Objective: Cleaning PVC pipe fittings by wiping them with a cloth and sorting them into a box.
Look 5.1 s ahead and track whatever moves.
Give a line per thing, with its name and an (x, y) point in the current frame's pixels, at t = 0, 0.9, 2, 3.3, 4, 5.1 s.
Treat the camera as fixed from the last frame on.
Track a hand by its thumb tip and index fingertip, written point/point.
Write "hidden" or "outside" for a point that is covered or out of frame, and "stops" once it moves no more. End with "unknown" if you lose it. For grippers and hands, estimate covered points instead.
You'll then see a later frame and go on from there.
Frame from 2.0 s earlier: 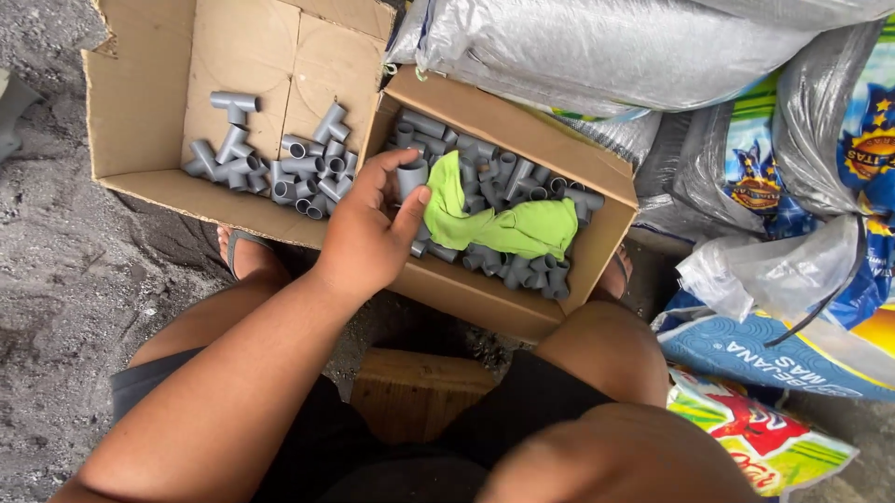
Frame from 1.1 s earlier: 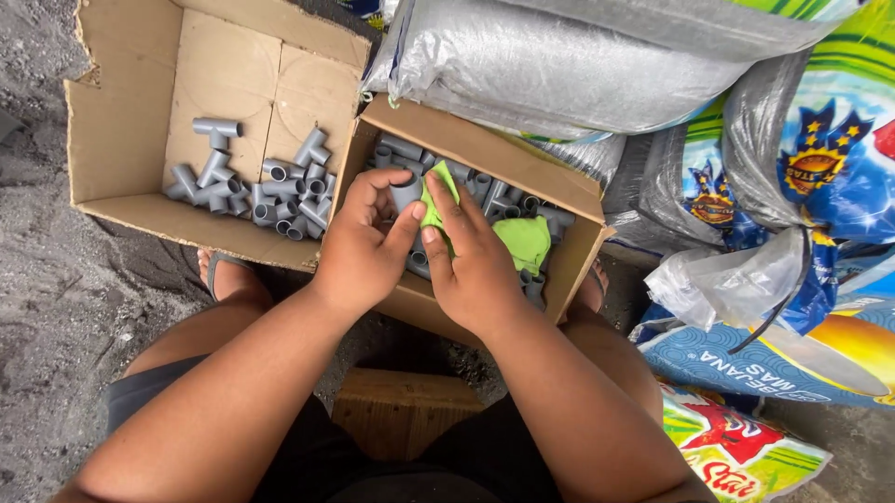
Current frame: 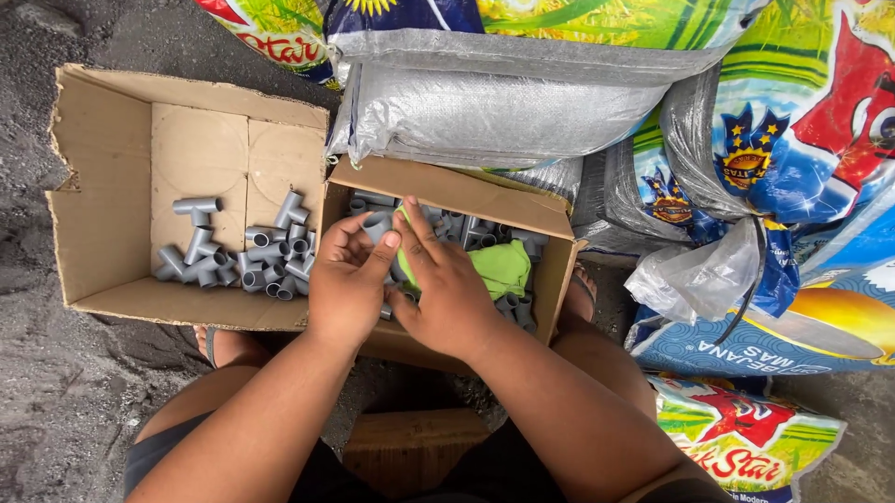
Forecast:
gray PVC tee fitting: (380, 228) (385, 223) (391, 231) (395, 225) (383, 223) (416, 246)
lime green cloth: (485, 265) (472, 264) (438, 271) (468, 266) (466, 264) (457, 275)
left hand: (386, 237)/(369, 220) (389, 228)/(373, 214) (399, 241)/(387, 224) (406, 239)/(389, 211) (392, 234)/(375, 208) (425, 263)/(394, 251)
right hand: (393, 293)/(396, 216) (417, 257)/(406, 210) (408, 249)/(400, 245) (407, 270)/(408, 204) (406, 265)/(402, 210) (437, 276)/(431, 214)

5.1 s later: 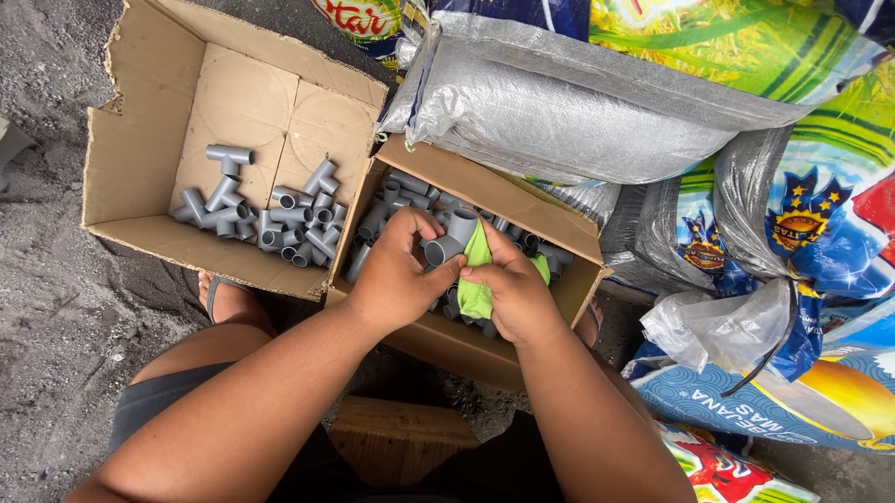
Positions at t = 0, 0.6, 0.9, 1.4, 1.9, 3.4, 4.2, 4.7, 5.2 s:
gray PVC tee fitting: (452, 239) (434, 221) (410, 222) (404, 214) (459, 242) (441, 218) (456, 223) (472, 236) (468, 279)
lime green cloth: (482, 277) (500, 275) (490, 269) (486, 279) (501, 281) (476, 241) (496, 267) (503, 268) (515, 284)
left hand: (457, 258)/(429, 240) (438, 231)/(410, 238) (404, 213)/(391, 216) (387, 224)/(395, 212) (429, 242)/(451, 235) (427, 229)/(444, 211) (456, 231)/(456, 210) (467, 240)/(477, 210) (468, 285)/(484, 252)
right hand: (464, 273)/(469, 210) (445, 260)/(461, 207) (423, 242)/(434, 185) (425, 246)/(418, 213) (437, 272)/(441, 257) (473, 225)/(474, 203) (484, 241)/(480, 216) (462, 286)/(467, 246) (429, 309)/(436, 290)

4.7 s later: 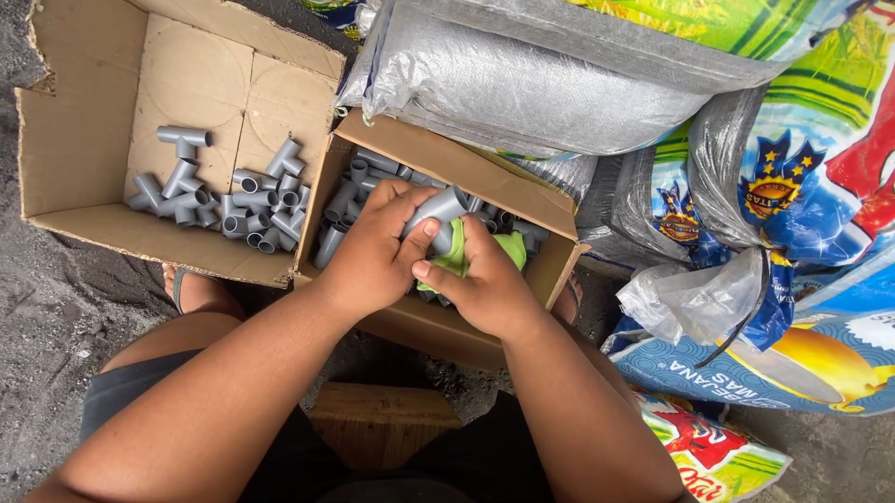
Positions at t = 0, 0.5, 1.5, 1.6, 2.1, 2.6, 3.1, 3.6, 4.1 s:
gray PVC tee fitting: (436, 215) (432, 261) (398, 219) (394, 224) (408, 206) (433, 210) (416, 220) (404, 202) (414, 210)
lime green cloth: (471, 249) (483, 265) (485, 255) (483, 254) (445, 255) (472, 234) (440, 234) (432, 246) (443, 226)
left hand: (431, 220)/(442, 188) (432, 268)/(448, 232) (402, 228)/(402, 192) (407, 233)/(414, 190) (432, 232)/(416, 169) (446, 246)/(424, 173) (420, 200)/(422, 194) (411, 211)/(404, 195) (415, 223)/(413, 181)
right hand: (428, 269)/(434, 227) (393, 294)/(400, 274) (405, 231)/(411, 252) (401, 245)/(401, 258) (462, 215)/(443, 177) (462, 224)/(464, 208) (448, 224)/(437, 191) (443, 217)/(432, 184) (447, 214)/(443, 185)

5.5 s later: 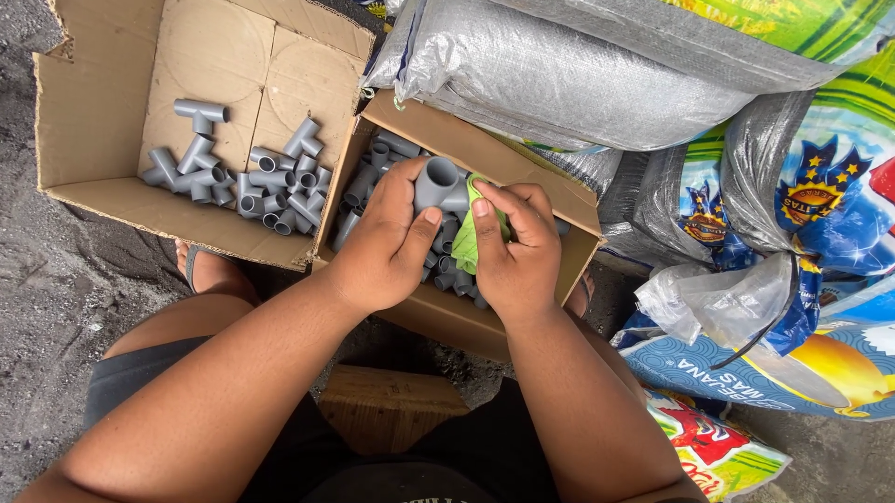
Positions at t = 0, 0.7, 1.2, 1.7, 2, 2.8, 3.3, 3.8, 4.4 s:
gray PVC tee fitting: (442, 189) (439, 202) (425, 194) (413, 203) (423, 210) (452, 215) (423, 203) (410, 197) (444, 182)
left hand: (431, 201)/(440, 159) (443, 214)/(447, 176) (447, 213)/(429, 174) (425, 212)/(416, 179) (436, 215)/(430, 185) (476, 220)/(471, 175) (439, 214)/(439, 160) (430, 209)/(425, 156) (461, 188)/(437, 141)
right hand: (483, 198)/(478, 176) (468, 212)/(460, 201) (482, 201)/(475, 185) (453, 194)/(446, 174) (436, 216)/(425, 197) (475, 225)/(470, 195) (436, 230)/(437, 182) (428, 213)/(424, 188) (477, 205)/(477, 177)

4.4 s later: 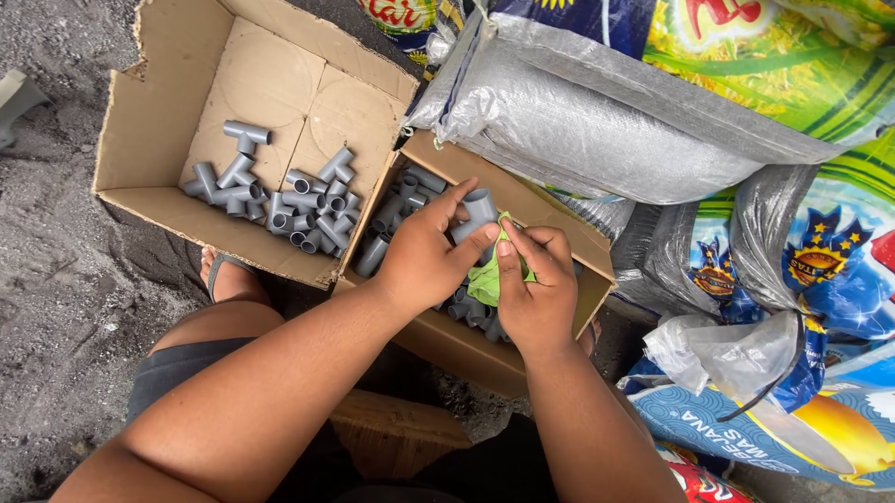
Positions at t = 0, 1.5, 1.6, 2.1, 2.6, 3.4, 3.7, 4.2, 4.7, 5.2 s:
gray PVC tee fitting: (475, 219) (458, 209) (464, 211) (497, 223) (496, 215) (452, 221) (467, 239) (454, 226) (470, 228) (459, 228)
lime green cloth: (491, 272) (482, 248) (480, 253) (513, 274) (516, 279) (489, 282) (489, 278) (490, 277) (479, 272) (485, 269)
left hand: (491, 226)/(471, 181) (450, 228)/(447, 168) (461, 235)/(443, 169) (491, 228)/(499, 200) (493, 226)/(483, 208) (466, 234)/(452, 180) (471, 263)/(474, 199) (472, 233)/(462, 202) (466, 236)/(473, 200) (471, 215)/(479, 202)
right hand: (505, 243)/(508, 218) (489, 227)/(502, 203) (483, 234)/(499, 210) (523, 242)/(521, 227) (515, 256)/(529, 229) (485, 252)/(500, 230) (493, 244)/(508, 218) (488, 257)/(508, 214) (483, 249)/(497, 246) (491, 239)/(499, 236)

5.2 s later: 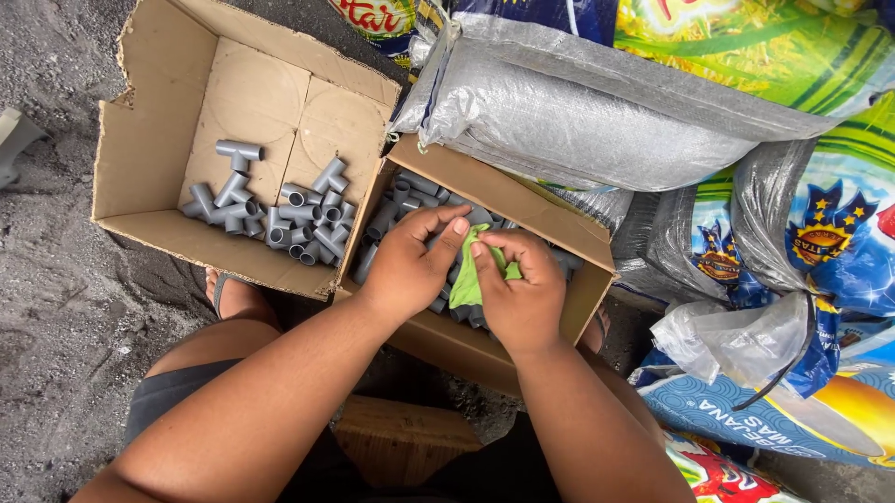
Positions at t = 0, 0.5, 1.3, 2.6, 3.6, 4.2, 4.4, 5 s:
gray PVC tee fitting: (447, 231) (462, 224) (462, 226) (461, 222) (440, 203) (451, 212) (445, 218) (448, 227)
lime green cloth: (475, 271) (489, 271) (508, 284) (514, 285) (498, 272) (498, 267) (515, 278) (506, 261)
left hand: (459, 217)/(467, 204) (465, 236)/(461, 197) (467, 241)/(456, 197) (464, 246)/(447, 191) (442, 226)/(432, 173) (455, 242)/(446, 179) (455, 242)/(455, 181) (466, 242)/(462, 196)
right hand: (479, 240)/(486, 237) (477, 246)/(476, 242) (456, 315)/(494, 230) (451, 308)/(483, 209) (429, 285)/(454, 215) (437, 272)/(477, 196) (418, 298)/(448, 217) (459, 263)/(480, 198)

